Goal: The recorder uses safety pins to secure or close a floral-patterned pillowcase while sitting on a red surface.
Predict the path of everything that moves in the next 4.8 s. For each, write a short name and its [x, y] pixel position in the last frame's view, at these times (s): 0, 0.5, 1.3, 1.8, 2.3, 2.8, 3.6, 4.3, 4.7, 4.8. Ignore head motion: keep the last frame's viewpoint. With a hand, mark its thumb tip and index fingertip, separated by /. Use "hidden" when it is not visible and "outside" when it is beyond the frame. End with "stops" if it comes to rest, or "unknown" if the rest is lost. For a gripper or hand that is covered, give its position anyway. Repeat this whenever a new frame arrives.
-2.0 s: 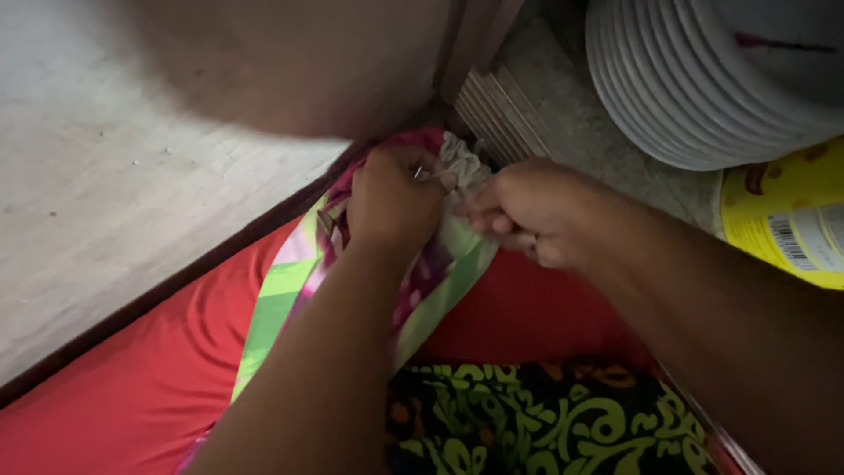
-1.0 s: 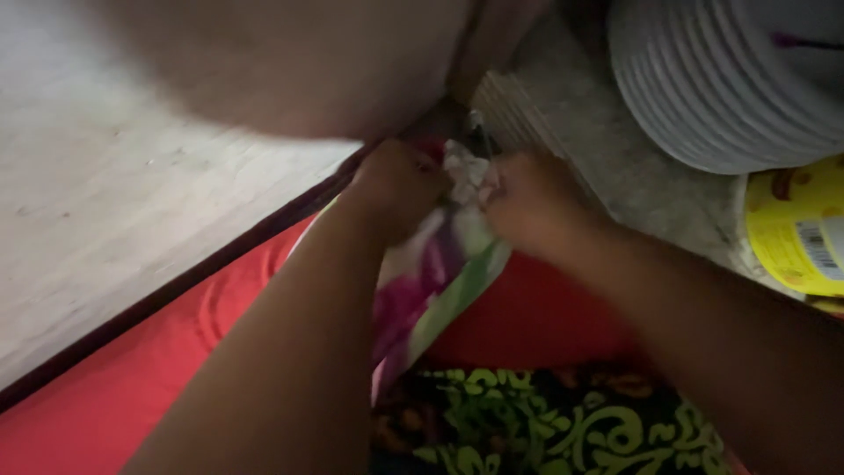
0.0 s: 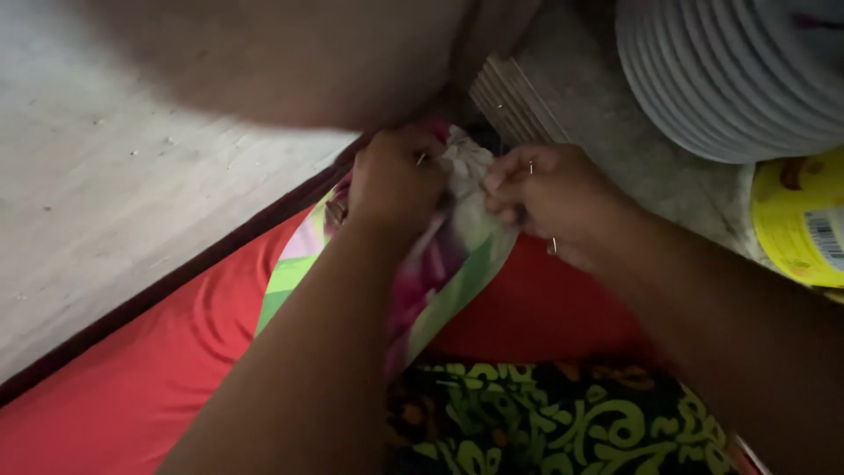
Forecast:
floral pink, green and white fabric: [425, 270] [426, 276] [426, 282] [423, 282] [424, 289] [428, 290] [455, 280] [460, 279] [450, 288] [433, 293]
left hand: [445, 167]/[437, 154] [433, 160]/[430, 132] [439, 178]/[450, 167] [441, 172]/[450, 147] [447, 188]/[436, 190] [456, 193]/[459, 179] [490, 147]/[442, 179] [472, 160]/[436, 164] [464, 184]/[463, 172] [449, 159]/[441, 153]
right hand: [491, 191]/[490, 186] [496, 212]/[502, 203] [495, 201]/[499, 204] [499, 209]/[499, 208] [498, 207]/[497, 204] [496, 208]/[499, 203] [485, 173]/[487, 192] [487, 182]/[480, 188] [480, 181]/[487, 199] [494, 198]/[501, 198]

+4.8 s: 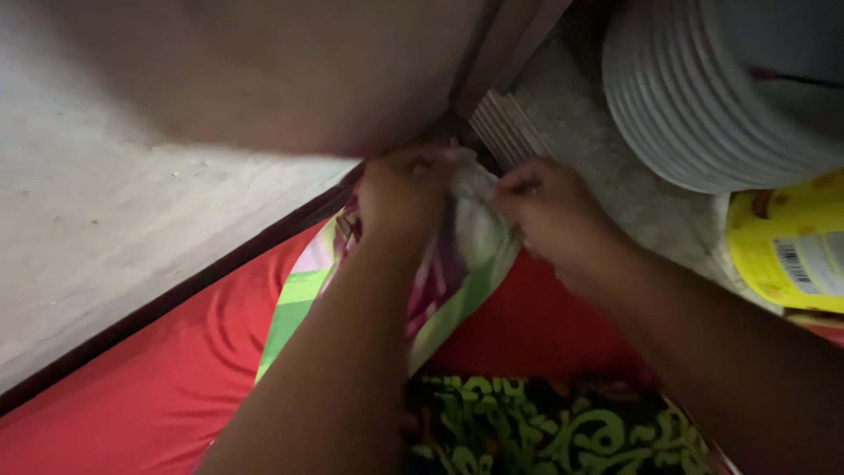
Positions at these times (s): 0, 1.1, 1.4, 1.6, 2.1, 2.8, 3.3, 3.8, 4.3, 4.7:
floral pink, green and white fabric: [433, 288] [337, 237] [296, 241] [261, 218] [183, 280] [147, 212] [234, 96] outside outside outside
left hand: [451, 161]/[442, 156] [331, 321]/[304, 315] [301, 304]/[272, 301] [278, 280]/[254, 293] [164, 263]/[159, 327] outside/[170, 64] outside outside/[390, 13] outside unknown
right hand: [492, 200]/[498, 200] [361, 388]/[378, 363] [257, 422]/[262, 401] [238, 362]/[246, 366] [196, 303]/[195, 349] outside/[387, 39] outside/[249, 46] outside outside unknown

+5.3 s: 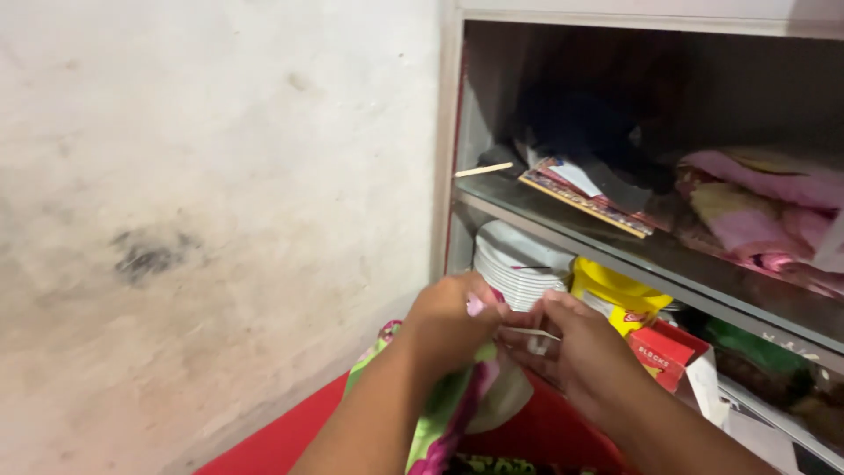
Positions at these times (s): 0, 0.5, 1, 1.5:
floral pink, green and white fabric: [455, 396] [415, 432] [418, 468] outside
large silver safety pin: [530, 335] [478, 331] [479, 395] [492, 470]
left hand: [497, 311]/[488, 308] [450, 302]/[455, 305] [422, 342]/[431, 344] [456, 435]/[467, 429]
right hand: [542, 293]/[527, 311] [452, 345]/[456, 360] [461, 402]/[460, 417] outside

